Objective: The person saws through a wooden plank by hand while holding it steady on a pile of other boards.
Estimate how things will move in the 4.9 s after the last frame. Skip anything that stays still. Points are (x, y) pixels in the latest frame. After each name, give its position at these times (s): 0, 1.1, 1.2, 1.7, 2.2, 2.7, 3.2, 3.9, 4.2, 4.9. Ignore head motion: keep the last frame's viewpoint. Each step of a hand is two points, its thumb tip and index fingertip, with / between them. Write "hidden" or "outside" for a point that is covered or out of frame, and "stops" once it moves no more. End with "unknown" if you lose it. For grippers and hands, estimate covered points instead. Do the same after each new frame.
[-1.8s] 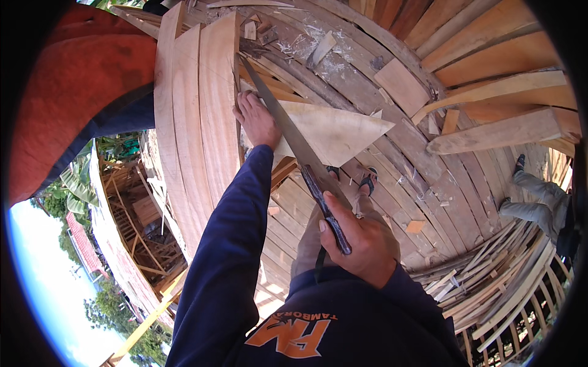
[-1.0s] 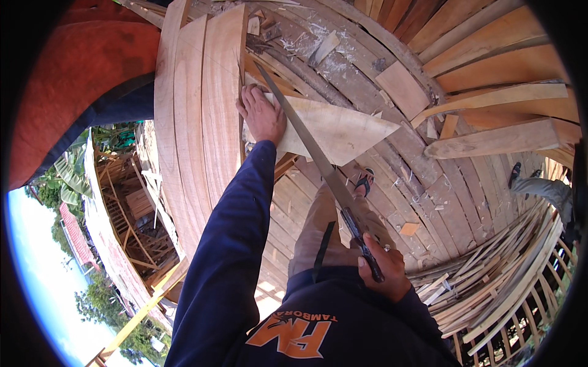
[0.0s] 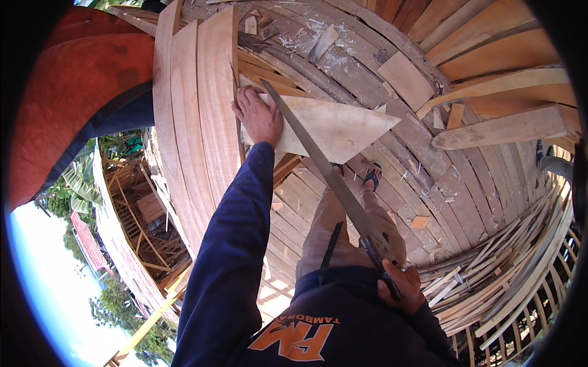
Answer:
hand saw with dark handle: (343, 193) (339, 200) (338, 199) (337, 197) (336, 189) (321, 178) (322, 175) (333, 173) (333, 176) (324, 175)
right hand: (379, 283)/(384, 261) (372, 290)/(378, 265) (373, 290)/(379, 264) (374, 287)/(380, 261) (369, 278)/(376, 250) (346, 253)/(351, 224) (348, 250)/(353, 220) (369, 254)/(374, 228) (367, 256)/(372, 229) (355, 250)/(360, 222)

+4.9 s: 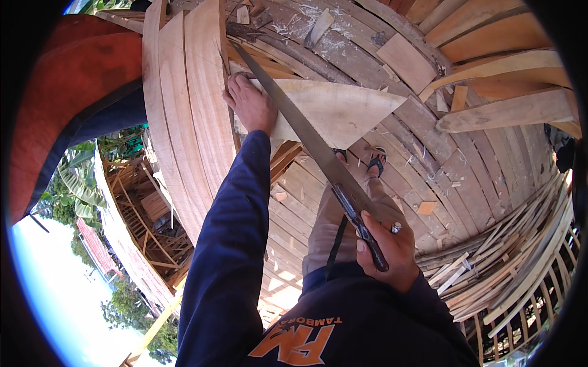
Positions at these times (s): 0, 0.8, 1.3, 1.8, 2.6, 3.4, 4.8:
hand saw with dark handle: (326, 162) (344, 179) (337, 168) (332, 162) (313, 154) (329, 163) (324, 159)
right hand: (363, 243)/(367, 213) (383, 282)/(393, 252) (381, 264)/(386, 237) (370, 256)/(378, 224) (338, 230)/(343, 195) (364, 253)/(371, 218) (365, 248)/(370, 214)

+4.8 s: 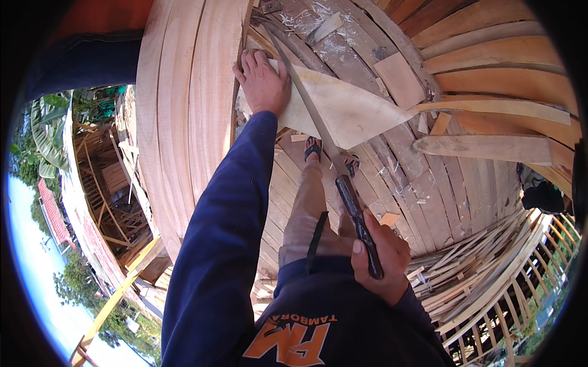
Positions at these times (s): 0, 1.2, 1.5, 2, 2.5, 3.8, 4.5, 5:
hand saw with dark handle: (334, 154) (347, 167) (341, 165) (336, 154) (332, 145) (337, 152) (349, 165) (347, 159)
right hand: (362, 245)/(371, 213) (374, 254)/(387, 223) (369, 265)/(381, 231) (363, 252)/(375, 217) (348, 235)/(360, 200) (366, 255)/(379, 218) (374, 261)/(386, 229) (379, 256)/(392, 224)

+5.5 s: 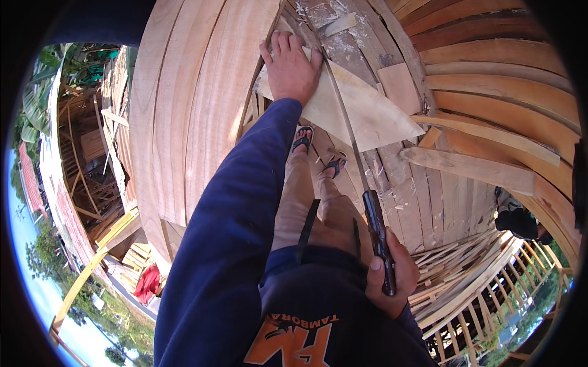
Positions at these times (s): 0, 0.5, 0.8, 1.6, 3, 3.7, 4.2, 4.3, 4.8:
hand saw with dark handle: (359, 162) (356, 167) (364, 162) (359, 154) (345, 180) (357, 189) (359, 189) (359, 188) (357, 180)
pale triangular wooden plank: (351, 105) (347, 110) (346, 110) (346, 109) (341, 109) (349, 98) (344, 98) (345, 102) (340, 96)
left hand: (315, 51)/(296, 42) (307, 54)/(292, 46) (304, 53)/(291, 46) (304, 55)/(290, 46) (303, 52)/(287, 42) (306, 51)/(302, 46) (301, 52)/(280, 45) (306, 49)/(285, 41) (299, 40)/(287, 33)
right hand: (374, 261)/(390, 231) (365, 270)/(384, 237) (367, 266)/(389, 228) (359, 254)/(382, 216) (357, 268)/(370, 244) (364, 268)/(378, 245) (369, 267)/(382, 245) (370, 267)/(383, 245) (359, 256)/(373, 234)

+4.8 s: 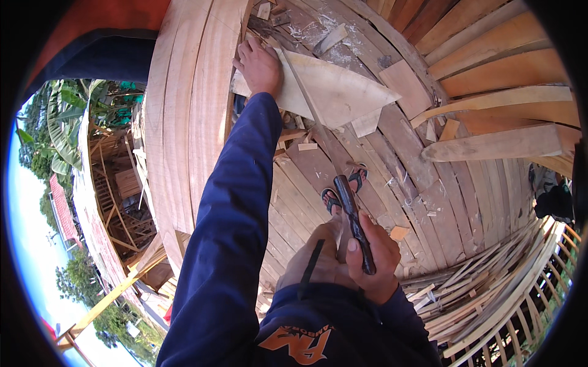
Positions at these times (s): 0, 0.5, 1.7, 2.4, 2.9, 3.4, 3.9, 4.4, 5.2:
hand saw with dark handle: (331, 151) (329, 154) (332, 165) (326, 141) (330, 155) (323, 149) (325, 147) (333, 157) (327, 150)
right hand: (351, 242)/(363, 213) (348, 251)/(359, 219) (357, 261)/(366, 228) (339, 224)/(351, 188) (349, 244)/(360, 209) (340, 239)/(351, 204) (345, 238)/(356, 203) (362, 253)/(370, 220) (338, 232)/(352, 198)

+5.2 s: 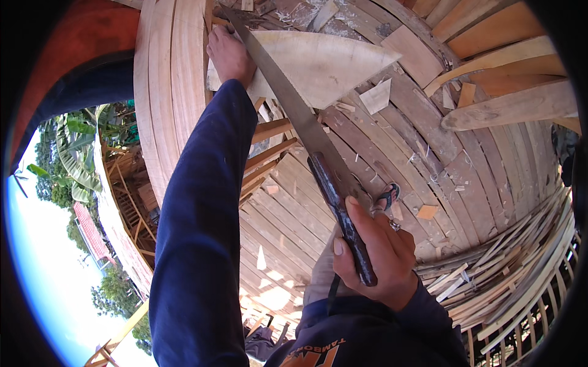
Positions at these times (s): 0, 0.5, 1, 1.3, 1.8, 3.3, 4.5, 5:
hand saw with dark handle: (311, 135) (281, 96) (320, 137) (314, 130) (300, 117) (296, 114) (308, 137) (333, 86)
pale triangular wooden plank: (311, 65) (314, 64) (314, 66) (313, 66) (313, 66) (313, 66) (314, 69) (288, 71)
right hand: (341, 238)/(351, 195) (308, 164)/(311, 122) (356, 243)/(366, 201) (350, 227)/(360, 183) (335, 206)/(339, 164) (326, 211)/(338, 165) (337, 248)/(350, 192) (424, 182)/(406, 137)

